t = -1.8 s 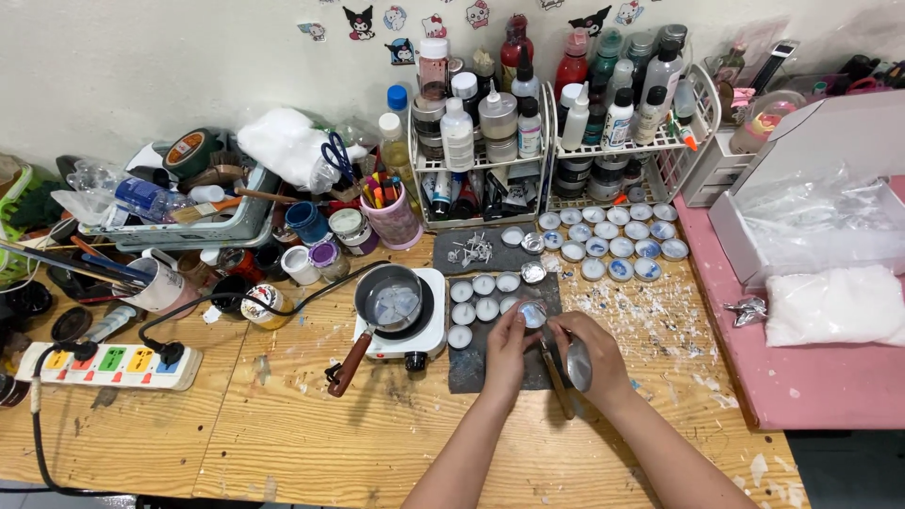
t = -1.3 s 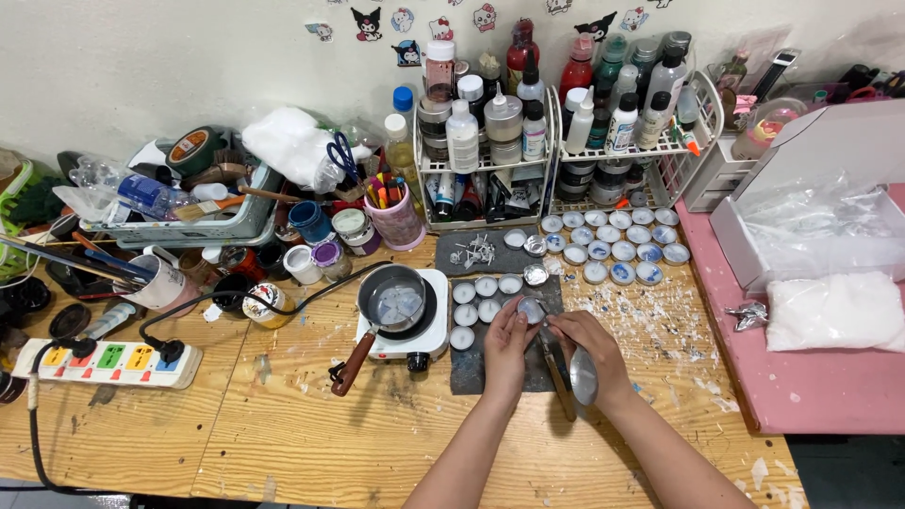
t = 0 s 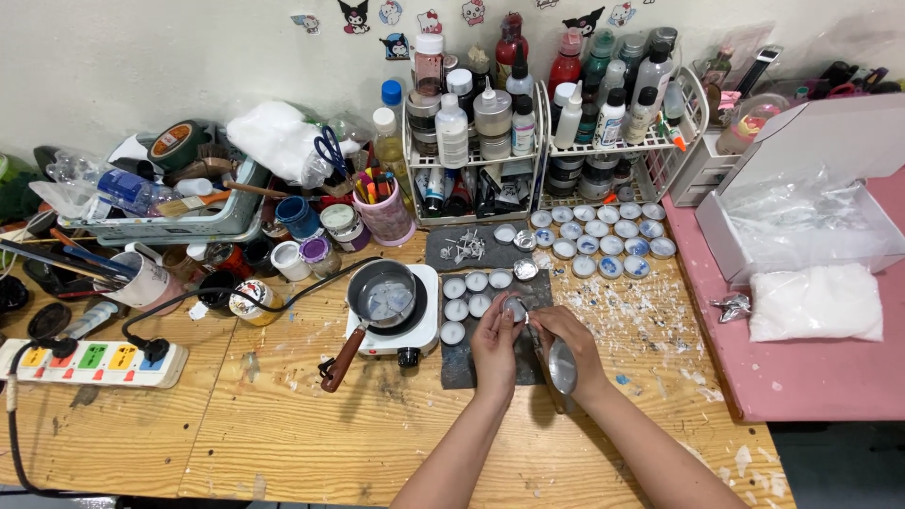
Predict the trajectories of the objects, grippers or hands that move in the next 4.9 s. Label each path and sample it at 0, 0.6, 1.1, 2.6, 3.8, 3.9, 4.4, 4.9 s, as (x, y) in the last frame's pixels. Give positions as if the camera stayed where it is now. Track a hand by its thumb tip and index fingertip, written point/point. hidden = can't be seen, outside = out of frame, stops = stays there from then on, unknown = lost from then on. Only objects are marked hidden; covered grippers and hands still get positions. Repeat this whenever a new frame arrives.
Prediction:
metal spoon: (554, 351) (578, 320) (590, 304) (571, 325) (590, 302) (590, 303) (592, 300) (579, 331)
left hand: (507, 311)/(506, 294) (513, 312)/(514, 296) (516, 312)/(517, 293) (508, 310)/(522, 320) (506, 305)/(527, 298) (504, 306)/(525, 301) (500, 304)/(524, 312) (506, 307)/(528, 305)
right hand: (534, 322)/(532, 317) (551, 311)/(544, 307) (566, 298)/(556, 307) (543, 311)/(537, 310) (569, 294)/(557, 304) (568, 295)/(556, 304) (567, 294)/(553, 302) (553, 317)/(543, 313)

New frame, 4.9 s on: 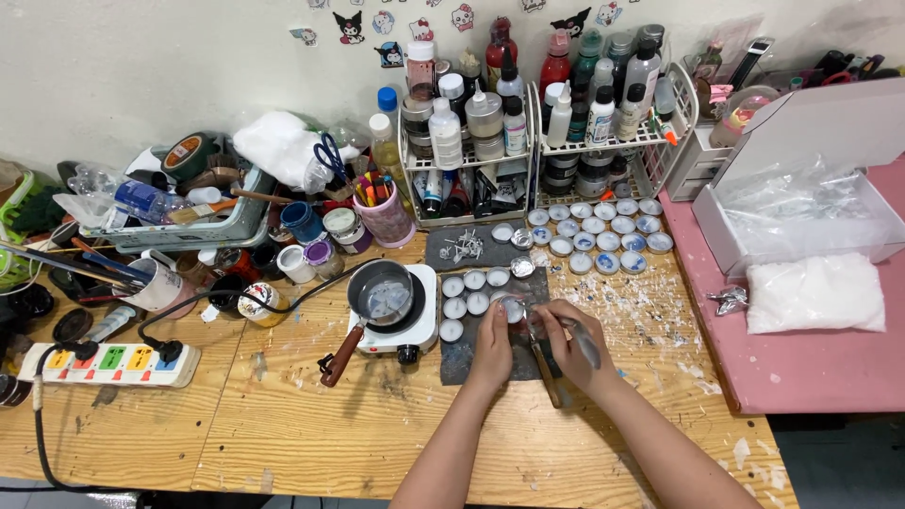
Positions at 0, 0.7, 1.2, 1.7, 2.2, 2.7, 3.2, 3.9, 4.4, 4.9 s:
metal spoon: (570, 328) (585, 298) (561, 354) (584, 306) (586, 307) (588, 303) (576, 323) hidden hidden hidden
left hand: (499, 305)/(522, 303) (493, 307)/(519, 311) (493, 308)/(515, 317) (490, 307)/(514, 322) (489, 304)/(517, 318) (490, 303)/(509, 320) (493, 305)/(511, 301) (501, 311)/(502, 296) (514, 315)/(514, 303) (514, 311)/(517, 297)
right hand: (544, 315)/(535, 311) (559, 294)/(546, 306) (531, 327)/(525, 323) (558, 299)/(544, 312) (561, 301)/(547, 309) (566, 299)/(553, 309) (559, 320)/(546, 298) (528, 329)/(526, 314) (539, 315)/(534, 310) (534, 318)/(533, 306)

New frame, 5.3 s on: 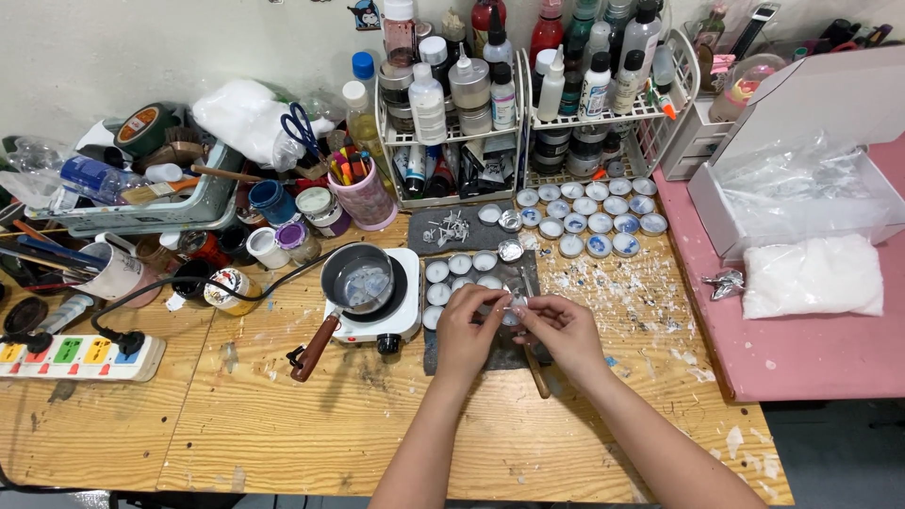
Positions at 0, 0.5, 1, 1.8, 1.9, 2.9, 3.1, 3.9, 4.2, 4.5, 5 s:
aluminium tealight cup: (515, 307) (513, 308) (512, 303) (517, 298) (515, 298) (506, 300) (507, 282) (480, 283) (489, 282) (471, 282) (477, 283)
white tealight wax disc: (515, 310) (513, 311) (514, 309) (521, 297) (520, 296) (520, 308) (524, 297) (528, 298) (528, 296) (521, 298) (521, 292)
left hand: (507, 302)/(504, 293) (505, 300)/(503, 300) (496, 295)/(501, 304) (502, 298)/(513, 289) (500, 296)/(509, 286) (497, 297)/(500, 290) (511, 305)/(504, 291) (481, 293)/(482, 293) (509, 300)/(511, 290) (510, 304)/(508, 303) (510, 302)/(509, 305)
right hand: (525, 313)/(522, 305) (524, 313)/(521, 304) (529, 307)/(525, 297) (531, 308)/(529, 291) (530, 307)/(526, 293) (526, 320)/(521, 304) (531, 305)/(528, 293) (539, 303)/(537, 291) (540, 300)/(536, 288) (533, 299)/(537, 282) (529, 301)/(528, 292)

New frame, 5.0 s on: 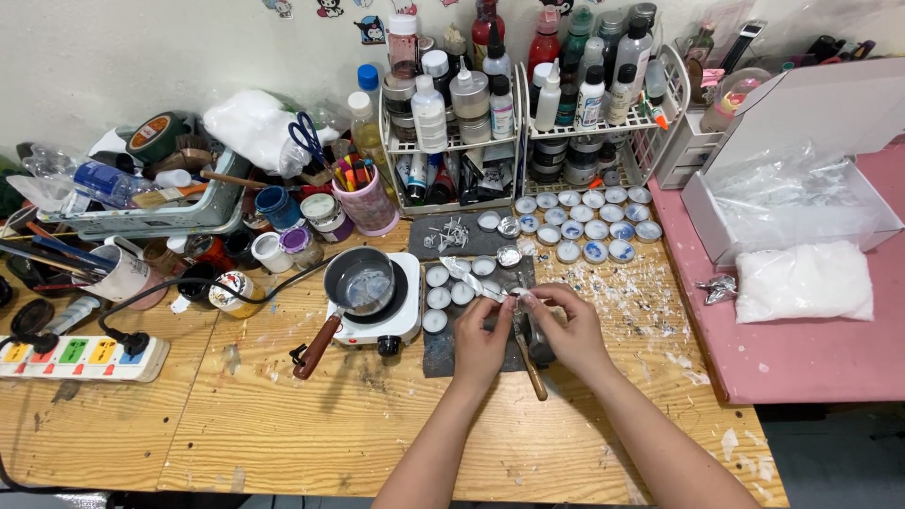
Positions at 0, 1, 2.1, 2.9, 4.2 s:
aluminium tealight cup: (479, 286) (483, 286) (503, 314) (532, 308) (721, 285)
white tealight wax disc: (522, 296) (560, 277) (369, 287) stops
left hand: (512, 304)/(511, 306) (506, 308)/(507, 309) (508, 322)/(503, 319) (528, 325)/(526, 299) (542, 353)/(549, 342)
right hand: (530, 303)/(528, 294) (577, 277)/(571, 273) (440, 284)/(438, 270) (541, 340)/(541, 344) (725, 294)/(732, 292)

